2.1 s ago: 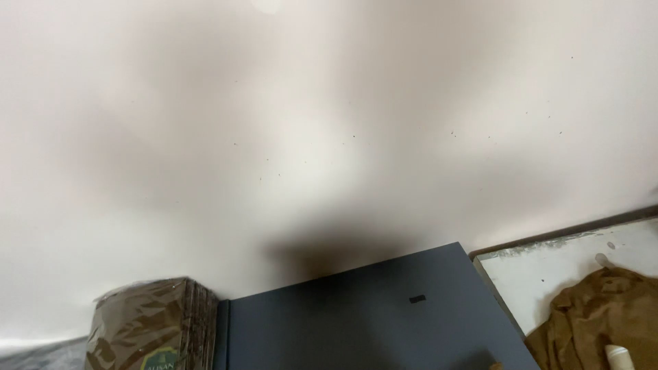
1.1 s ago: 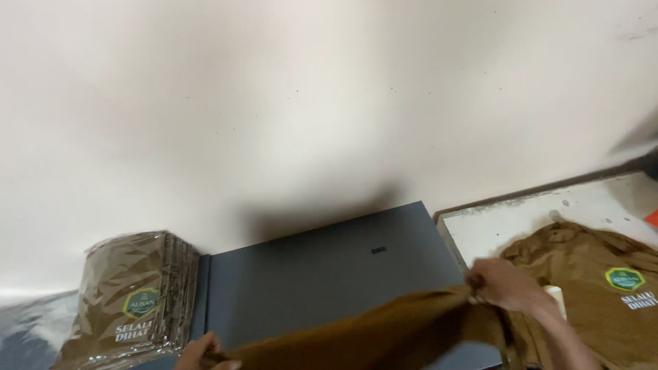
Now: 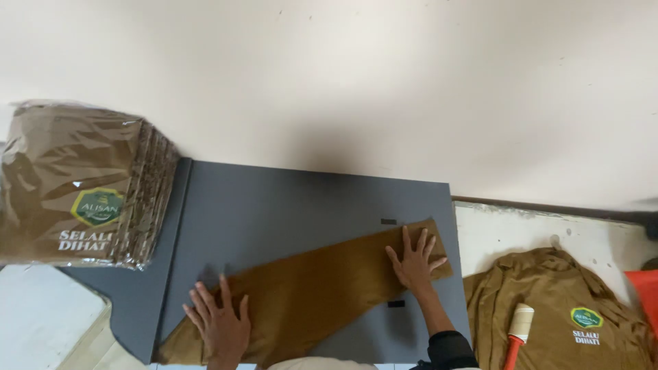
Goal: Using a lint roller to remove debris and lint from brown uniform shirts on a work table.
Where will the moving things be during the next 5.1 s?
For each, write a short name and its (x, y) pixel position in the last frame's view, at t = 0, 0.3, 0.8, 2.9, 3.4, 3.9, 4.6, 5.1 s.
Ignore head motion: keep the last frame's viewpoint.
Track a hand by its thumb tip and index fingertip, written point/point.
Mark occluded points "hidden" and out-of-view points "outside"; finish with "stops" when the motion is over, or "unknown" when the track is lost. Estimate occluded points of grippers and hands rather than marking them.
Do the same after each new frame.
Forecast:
brown long-sleeved uniform shirt: (290, 303) (290, 308) (277, 271) (292, 256) stops
lint roller with red handle: (518, 335) (518, 335) (518, 335) (516, 310) (374, 276) (483, 268) (479, 270) (389, 252)
left hand: (247, 297)/(223, 276) (198, 345)/(174, 350) (187, 239)/(174, 249) (301, 301)/(277, 248) (310, 293)/(294, 251) (306, 290)/(292, 256) (287, 274)/(270, 252) (285, 249)/(271, 220)
right hand: (388, 249)/(404, 228) (387, 251)/(409, 227) (388, 246)/(411, 223) (515, 328)/(521, 316) (387, 302)/(389, 291) (475, 288)/(483, 285) (473, 293)/(486, 287) (397, 277)/(400, 261)

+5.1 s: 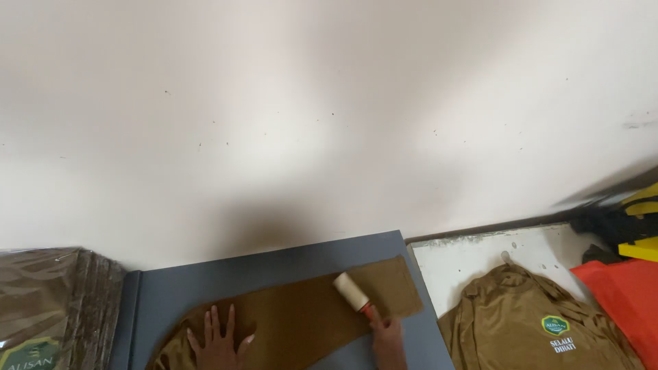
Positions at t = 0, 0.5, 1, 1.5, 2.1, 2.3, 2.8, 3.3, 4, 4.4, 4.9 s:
brown long-sleeved uniform shirt: (269, 327) (269, 327) (269, 327) (269, 327) (269, 327) (269, 327) (256, 348) (236, 353) stops
lint roller with red handle: (359, 300) (346, 293) (378, 283) (260, 325) (367, 279) (327, 295) (255, 323) (299, 308) (241, 330) (269, 335) (410, 266)
left hand: (251, 333)/(230, 306) (246, 323)/(231, 303) (247, 325)/(225, 301) (239, 360)/(210, 314) (228, 338)/(209, 306) (212, 328)/(208, 305) (198, 317)/(199, 319) (225, 345)/(207, 309) (229, 360)/(203, 310) (229, 364)/(215, 314) outside/(214, 321)
right hand: (373, 323)/(371, 307) (360, 319)/(359, 303) (374, 305)/(384, 302) (274, 355)/(278, 337) (370, 301)/(377, 302) (330, 321)/(337, 313) (266, 354)/(269, 335) (309, 336)/(312, 327) (254, 357)/(257, 343) (288, 361)/(288, 342) (414, 287)/(418, 284)

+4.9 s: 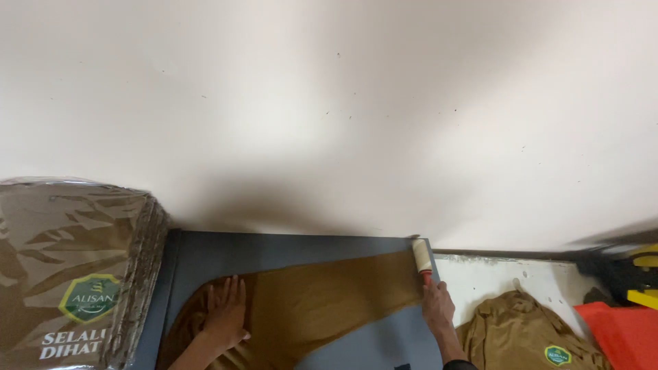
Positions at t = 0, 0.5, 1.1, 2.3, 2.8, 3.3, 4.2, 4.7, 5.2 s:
lint roller with red handle: (425, 266) (342, 309) (361, 308) (423, 266) (431, 255) (369, 306) (318, 309) (308, 332) (311, 324)
left hand: (247, 337)/(240, 281) (278, 354)/(251, 295) (282, 365)/(271, 314) unknown
right hand: (426, 286)/(429, 284) (355, 337)/(355, 322) (376, 335)/(376, 327) (424, 294)/(425, 281) (427, 278)/(431, 274) (383, 329)/(383, 315) (335, 343)/(332, 330) (327, 358)/(325, 341) (327, 350)/(329, 340)

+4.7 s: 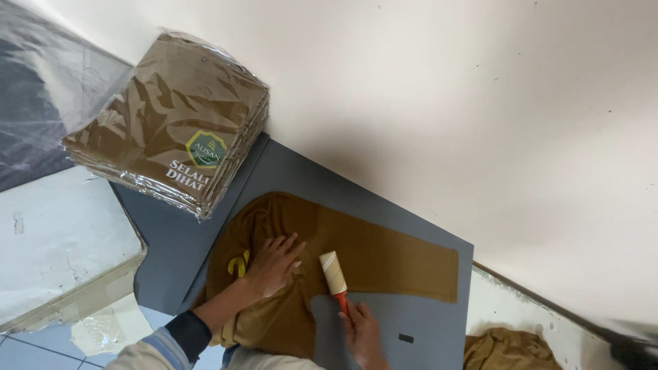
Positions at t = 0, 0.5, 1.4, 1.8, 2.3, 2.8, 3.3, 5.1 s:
lint roller with red handle: (336, 284) (341, 279) (471, 303) (313, 253) (474, 293) (370, 297) (358, 277) hidden
left hand: (297, 264)/(298, 245) (301, 305)/(286, 254) (297, 287)/(283, 248) (291, 251)/(290, 221) (290, 258)/(286, 227) (301, 292)/(308, 252) (298, 296)/(302, 253) (307, 303)/(311, 257)
right hand: (343, 313)/(347, 299) (345, 307)/(349, 300) (452, 314)/(456, 319) (324, 280)/(328, 269) (461, 306)/(463, 317) (371, 325)/(378, 318) (364, 308)/(365, 305) (417, 350)/(421, 344)

